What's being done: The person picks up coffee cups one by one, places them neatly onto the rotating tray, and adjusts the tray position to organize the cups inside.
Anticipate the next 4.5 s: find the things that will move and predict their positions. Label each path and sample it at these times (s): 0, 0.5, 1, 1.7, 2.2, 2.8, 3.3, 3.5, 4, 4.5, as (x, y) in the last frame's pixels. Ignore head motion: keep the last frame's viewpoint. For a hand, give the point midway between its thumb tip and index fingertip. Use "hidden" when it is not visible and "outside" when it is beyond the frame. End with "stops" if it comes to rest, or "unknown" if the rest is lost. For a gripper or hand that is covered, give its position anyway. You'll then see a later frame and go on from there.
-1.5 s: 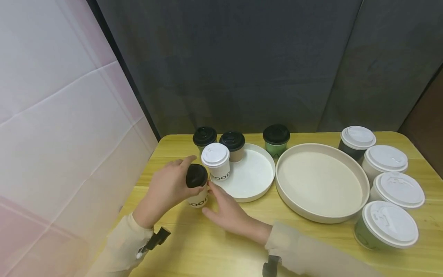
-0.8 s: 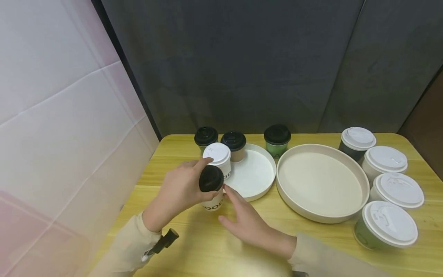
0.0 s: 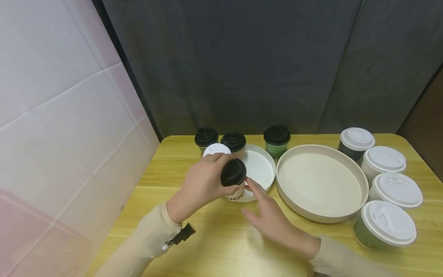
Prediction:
white paper cup with black lid: (234, 180) (242, 174) (243, 176) (243, 178) (243, 178) (242, 177) (240, 178) (240, 178) (240, 178) (236, 178)
left hand: (228, 171) (235, 167) (237, 169) (237, 172) (237, 172) (235, 170) (241, 204) (246, 213) (248, 218) (243, 217)
right hand: (233, 190) (242, 184) (243, 184) (243, 186) (243, 187) (246, 187) (256, 193) (256, 196) (256, 202) (254, 204)

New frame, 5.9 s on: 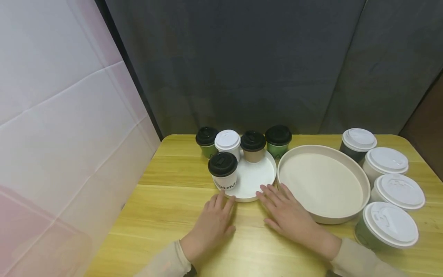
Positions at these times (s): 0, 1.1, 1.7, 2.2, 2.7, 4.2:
white paper cup with black lid: (224, 171) (222, 166) (221, 162) stops
white paper cup with white lid: (228, 146) (235, 145) (238, 143) stops
left hand: (225, 210) (216, 204) (208, 197) (199, 184) (187, 154) (199, 134)
right hand: (250, 205) (243, 206) (240, 206) (238, 198) (231, 179) (215, 145)

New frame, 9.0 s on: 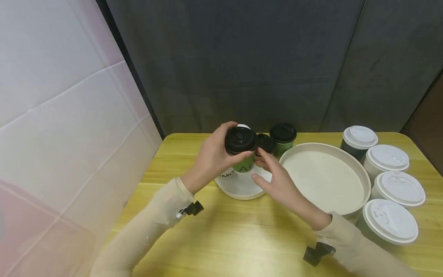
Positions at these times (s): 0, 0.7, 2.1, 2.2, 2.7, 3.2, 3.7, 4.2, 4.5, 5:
green paper cup with black lid: (242, 149) (245, 164) (244, 175) stops
left hand: (234, 139) (238, 155) (236, 170) (236, 170) (236, 171) (236, 171) (235, 171) (234, 171) (235, 171) (249, 187)
right hand: (245, 160) (247, 173) (246, 186) (246, 186) (246, 186) (246, 187) (246, 188) (248, 187) (252, 185) (261, 191)

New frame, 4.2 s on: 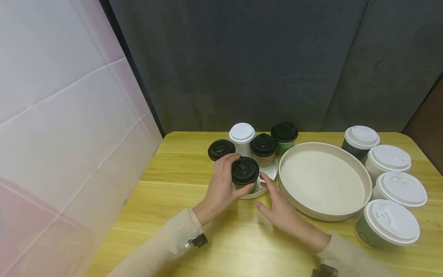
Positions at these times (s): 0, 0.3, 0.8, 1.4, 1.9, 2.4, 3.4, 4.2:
left hand: (236, 170) (236, 170) (250, 186) (268, 204) (277, 204) (301, 210) (344, 229) (350, 232)
right hand: (249, 186) (253, 184) (263, 191) (284, 200) (299, 198) (335, 204) (368, 220) (367, 217)

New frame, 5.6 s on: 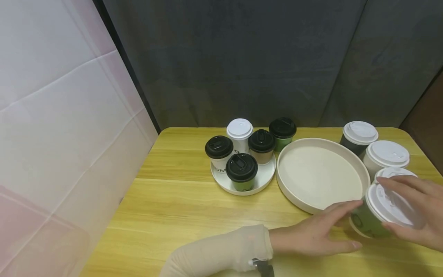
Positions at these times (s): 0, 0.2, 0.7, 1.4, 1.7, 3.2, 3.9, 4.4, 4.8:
green paper cup with white lid: (385, 211) (382, 210) (372, 199) (352, 184) (343, 179) (310, 166) (301, 163) (296, 164) (295, 164)
left hand: (349, 220) (346, 218) (338, 210) (323, 197) (315, 192) (288, 177) (280, 175) (278, 174) (276, 174)
right hand: (363, 202) (361, 201) (354, 193) (336, 180) (328, 176) (296, 162) (286, 159) (282, 160) (281, 160)

